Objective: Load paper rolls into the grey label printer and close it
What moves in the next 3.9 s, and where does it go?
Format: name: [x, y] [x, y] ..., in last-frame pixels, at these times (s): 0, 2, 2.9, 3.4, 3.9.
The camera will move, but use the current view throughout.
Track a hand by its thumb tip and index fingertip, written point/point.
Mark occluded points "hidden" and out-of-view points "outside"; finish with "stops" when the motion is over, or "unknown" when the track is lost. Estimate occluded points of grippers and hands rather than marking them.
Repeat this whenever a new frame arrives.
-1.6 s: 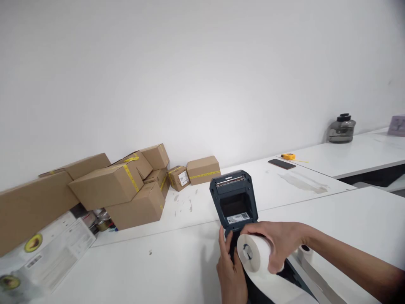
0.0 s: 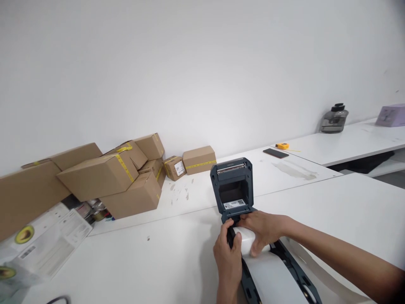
grey label printer: [253, 245] [267, 259] [271, 265] [271, 260] [267, 260]
left hand: [235, 232]/[233, 222] [255, 270]/[225, 252] outside outside [232, 299]/[231, 288]
right hand: [254, 259]/[235, 231] [298, 266]/[286, 235] [309, 279]/[285, 247] [313, 276]/[284, 254] [293, 286]/[272, 269]

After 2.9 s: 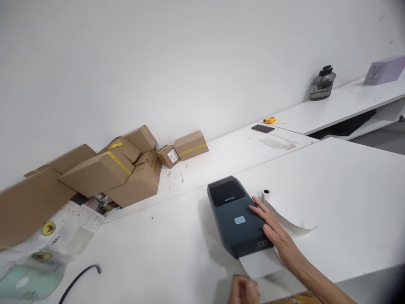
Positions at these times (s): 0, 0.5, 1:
left hand: [244, 271]/[253, 285] [254, 257]/[267, 275] [207, 242]/[211, 237]
right hand: [261, 222]/[250, 204] [264, 220]/[248, 209] [251, 228]/[238, 220]

